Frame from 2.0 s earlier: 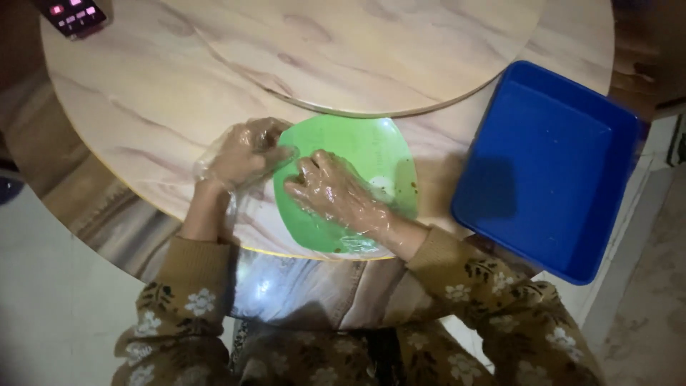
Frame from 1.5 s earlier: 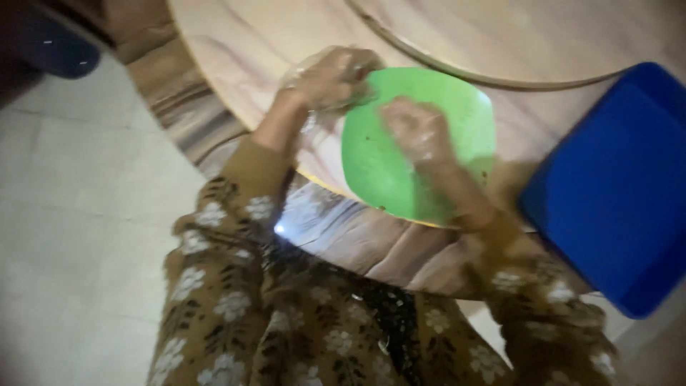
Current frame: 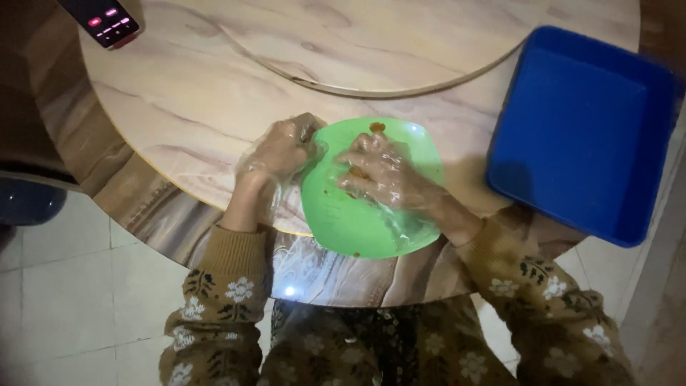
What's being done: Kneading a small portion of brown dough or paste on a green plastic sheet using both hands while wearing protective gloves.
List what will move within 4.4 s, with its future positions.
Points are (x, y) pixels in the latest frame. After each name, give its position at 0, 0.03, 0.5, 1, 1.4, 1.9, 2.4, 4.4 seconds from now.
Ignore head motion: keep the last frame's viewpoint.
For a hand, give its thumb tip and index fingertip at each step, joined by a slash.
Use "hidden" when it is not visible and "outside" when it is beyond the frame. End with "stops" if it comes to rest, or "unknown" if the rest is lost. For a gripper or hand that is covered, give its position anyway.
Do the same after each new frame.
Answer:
brown dough lump: (359, 172) (359, 172) (351, 186) (356, 175) (358, 174) (361, 174) (364, 186) (362, 183)
left hand: (320, 149)/(322, 132) (320, 151)/(323, 136) (329, 148)/(334, 122) (358, 188)/(368, 142) (365, 193)/(363, 165) (363, 185)/(359, 171) (358, 203)/(367, 174) (359, 197)/(362, 166)
right hand: (342, 180)/(343, 171) (343, 183)/(339, 163) (354, 198)/(341, 169) (358, 205)/(342, 153) (363, 195)/(352, 167) (365, 170)/(368, 171) (381, 183)/(367, 157) (382, 163)/(365, 158)

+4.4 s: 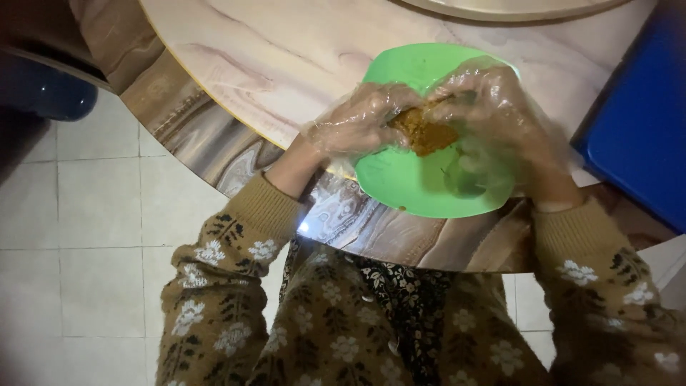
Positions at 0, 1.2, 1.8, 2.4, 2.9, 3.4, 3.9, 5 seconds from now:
brown dough lump: (424, 129) (430, 116) (423, 137) (428, 143) (433, 147) (437, 135) (425, 135) (428, 132)
left hand: (418, 145)/(429, 107) (407, 116)/(414, 103) (407, 93)/(403, 96) (390, 89)/(385, 84) (391, 185)/(411, 128) (402, 139)/(398, 134) (414, 184)/(440, 105) (418, 154)/(418, 141)
right hand: (457, 106)/(432, 98) (468, 138)/(474, 108) (449, 125)/(441, 99) (408, 120)/(409, 103) (449, 172)/(432, 143) (464, 138)/(460, 137) (432, 147)/(427, 112) (417, 159)/(428, 144)

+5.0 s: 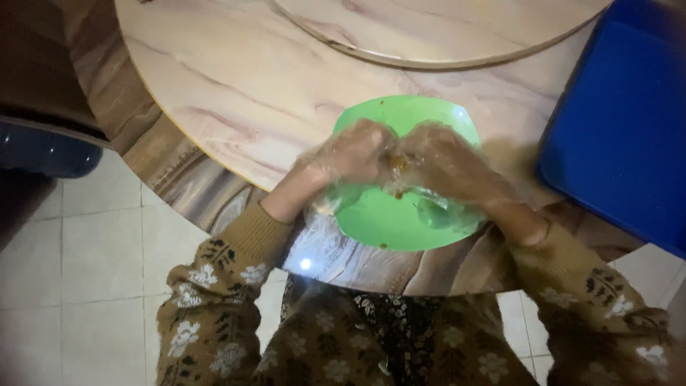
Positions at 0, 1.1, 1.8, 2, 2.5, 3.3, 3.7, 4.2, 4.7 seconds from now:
brown dough lump: (399, 165) (374, 161) (387, 167) (386, 164) (383, 159) (386, 160) (380, 165) (372, 166) (366, 164)
left hand: (391, 186)/(391, 174) (372, 182)/(388, 152) (389, 183)/(401, 152) (393, 178)/(400, 156) (376, 179)/(392, 152) (377, 170)/(386, 148) (370, 160)/(384, 158) (352, 166)/(369, 144) (357, 170)/(381, 143)
right hand: (390, 190)/(399, 177) (389, 176)/(396, 168) (408, 183)/(406, 170) (402, 181)/(402, 176) (404, 179)/(395, 153) (395, 204)/(386, 178) (407, 174)/(395, 163) (369, 196)/(365, 144) (371, 176)/(367, 156)

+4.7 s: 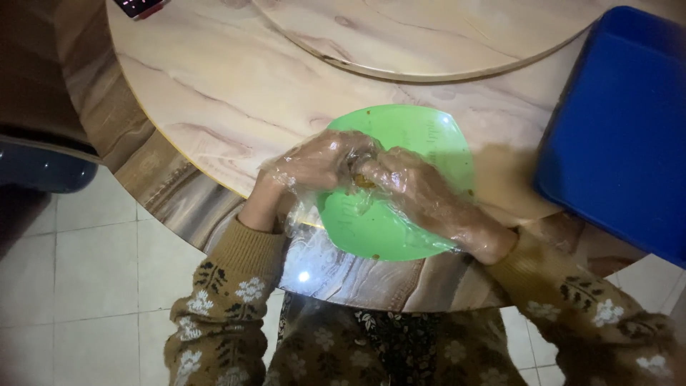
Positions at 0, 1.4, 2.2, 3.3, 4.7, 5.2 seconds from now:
brown dough lump: (363, 179) (376, 181) (382, 177) (387, 175) (391, 190) (383, 178)
left hand: (355, 187)/(378, 158) (380, 161)/(374, 140) (379, 184)/(375, 179) (355, 187)/(372, 166) (378, 184)/(376, 169) (384, 193)/(378, 181)
right hand: (369, 192)/(365, 171) (394, 184)/(393, 173) (414, 151)/(410, 147) (412, 197)/(387, 146) (387, 195)/(391, 182) (381, 194)/(388, 179)

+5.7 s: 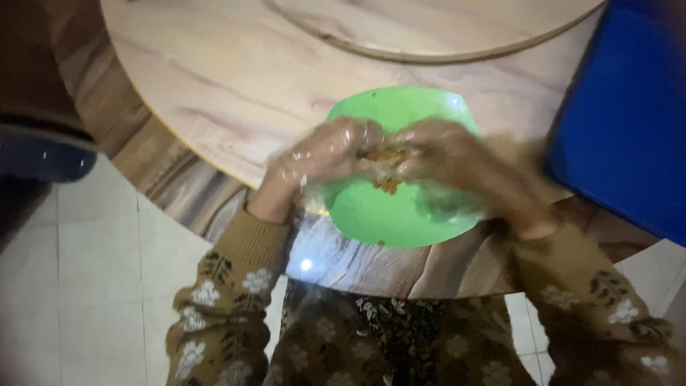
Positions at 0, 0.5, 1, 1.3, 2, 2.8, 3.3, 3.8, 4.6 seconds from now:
brown dough lump: (386, 164) (387, 165) (396, 164) (399, 173) (390, 159) (378, 155) (397, 161) (391, 164) (391, 164)
left hand: (381, 178)/(384, 153) (396, 187)/(406, 145) (401, 182)/(392, 166) (388, 158)/(386, 158) (384, 176)/(377, 166) (381, 181)/(389, 154) (400, 163)/(403, 145) (505, 195)/(487, 108) (464, 239)/(432, 233)
right hand: (400, 180)/(391, 147) (437, 197)/(395, 146) (406, 163)/(398, 160) (410, 158)/(403, 155) (403, 176)/(396, 153) (409, 166)/(395, 147) (411, 173)/(393, 153) (504, 73)/(491, 62) (440, 192)/(417, 135)

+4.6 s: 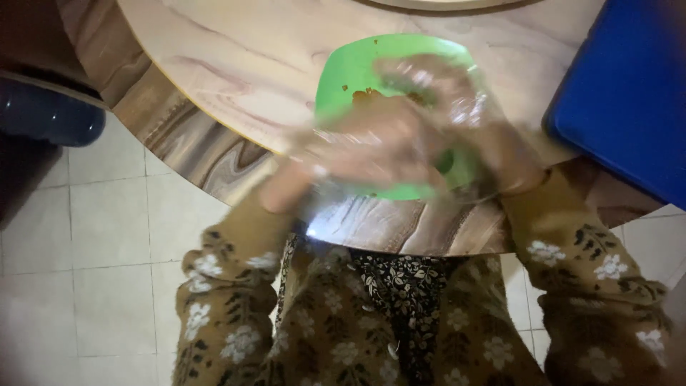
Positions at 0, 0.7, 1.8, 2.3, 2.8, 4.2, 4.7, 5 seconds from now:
brown dough lump: (375, 99) (400, 101) (395, 122) (399, 127) (404, 113) (403, 104) stops
left hand: (449, 179)/(419, 177) (371, 125)/(390, 88) (379, 130)/(398, 95) (386, 122)/(392, 120) (396, 108)/(394, 106) (396, 102)/(395, 93) (405, 115)/(401, 105) (397, 108)/(394, 107)
right hand: (430, 135)/(410, 76) (399, 124)/(388, 86) (410, 137)/(394, 121) (399, 128)/(396, 124) (416, 99)/(394, 103) (429, 147)/(395, 100) (403, 117)/(401, 106) (411, 121)/(408, 114)

